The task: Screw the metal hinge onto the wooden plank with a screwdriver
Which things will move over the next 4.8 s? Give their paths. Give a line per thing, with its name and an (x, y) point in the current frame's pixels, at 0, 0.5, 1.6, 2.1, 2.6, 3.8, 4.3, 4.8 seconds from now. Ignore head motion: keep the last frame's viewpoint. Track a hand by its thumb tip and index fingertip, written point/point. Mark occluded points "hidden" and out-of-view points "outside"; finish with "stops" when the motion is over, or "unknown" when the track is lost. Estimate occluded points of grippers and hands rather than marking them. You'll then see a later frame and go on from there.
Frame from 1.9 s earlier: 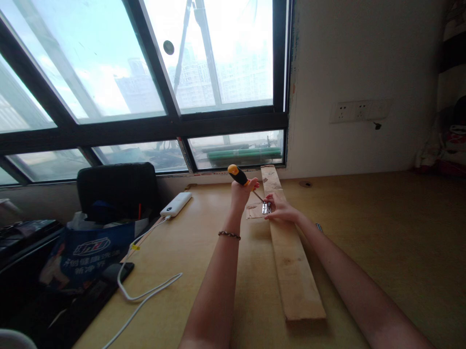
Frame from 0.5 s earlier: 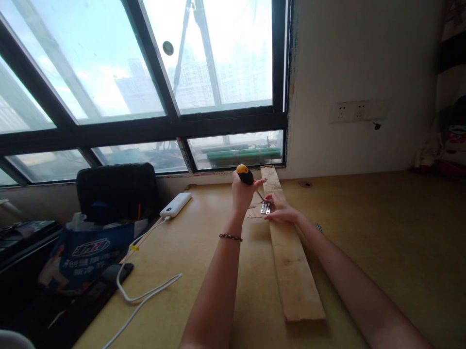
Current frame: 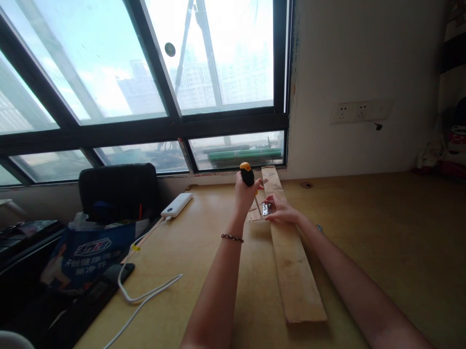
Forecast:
left hand: (261, 178)/(250, 175) (255, 175)/(248, 176) (260, 183)/(248, 181) (262, 180)/(250, 176) (262, 180)/(249, 178) (258, 180)/(246, 178) (259, 181)/(247, 179) (253, 184)/(245, 176)

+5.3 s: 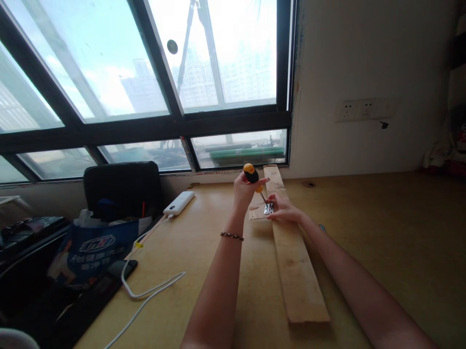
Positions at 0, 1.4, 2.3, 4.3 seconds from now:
black and yellow screwdriver: (256, 181) (253, 182) (249, 173) (255, 181)
left hand: (265, 181)/(256, 178) (261, 180)/(254, 177) (258, 174)/(249, 169) (268, 179)/(256, 176)

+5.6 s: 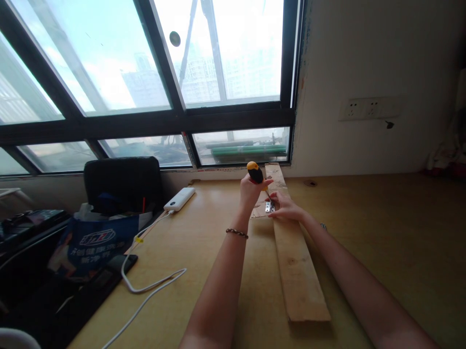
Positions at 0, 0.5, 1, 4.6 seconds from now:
black and yellow screwdriver: (259, 180) (262, 179) (257, 179) (237, 215)
left hand: (271, 182)/(262, 181) (271, 183)/(266, 174) (261, 184)/(264, 177) (239, 220)/(237, 213)

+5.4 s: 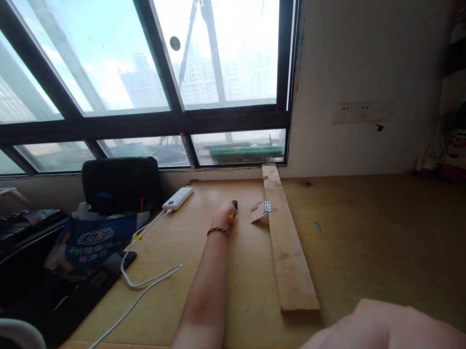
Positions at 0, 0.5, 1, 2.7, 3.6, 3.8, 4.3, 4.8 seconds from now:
small metal screw: (317, 226) (317, 226) (314, 220) (298, 203) (267, 207) stops
left hand: (238, 214)/(234, 211) (249, 194)/(246, 192) (262, 216)/(266, 225) (266, 212)/(266, 210) stops

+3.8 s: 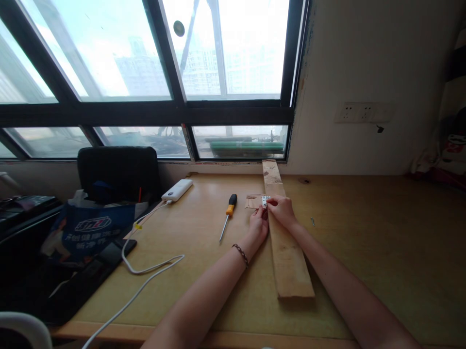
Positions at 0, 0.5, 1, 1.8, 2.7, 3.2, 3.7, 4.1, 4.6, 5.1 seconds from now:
small metal screw: (312, 221) (312, 221) (312, 221) (310, 217) (288, 197) (268, 197) (268, 200) hidden hidden hidden
left hand: (263, 206)/(265, 204) (264, 207)/(265, 205) (264, 206)/(266, 204) (263, 206)/(264, 205) (263, 207)/(264, 205) (263, 206)/(264, 205) (264, 207)/(264, 205) (264, 206)/(265, 202) (263, 206)/(264, 204) (263, 213)/(263, 214)
right hand: (269, 203)/(265, 202) (266, 203)/(264, 205) (265, 203)/(261, 203) (309, 216)/(309, 216) (289, 200)/(287, 197) (269, 198)/(266, 198) (267, 203)/(267, 196) (264, 211)/(263, 190) (262, 209)/(263, 190) (262, 210)/(264, 194)

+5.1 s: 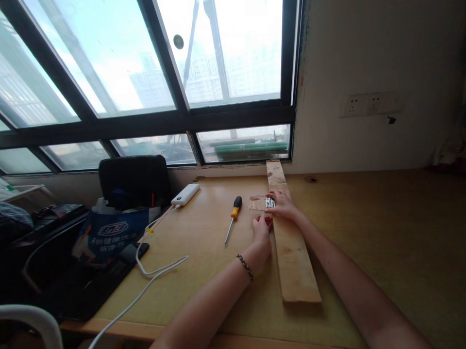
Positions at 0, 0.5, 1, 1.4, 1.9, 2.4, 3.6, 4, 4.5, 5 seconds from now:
black and yellow screwdriver: (234, 213) (238, 206) (227, 186) (235, 174) (248, 176) (251, 175) (257, 175) (264, 174) (258, 175) (262, 174)
left hand: (267, 215)/(267, 216) (239, 202)/(235, 204) (232, 184)/(231, 186) (244, 163)/(240, 172) (261, 173)/(253, 176) (265, 174)/(256, 175) (271, 175)/(262, 177) (277, 179)/(270, 181) (272, 176)/(264, 177) (275, 180)/(268, 181)

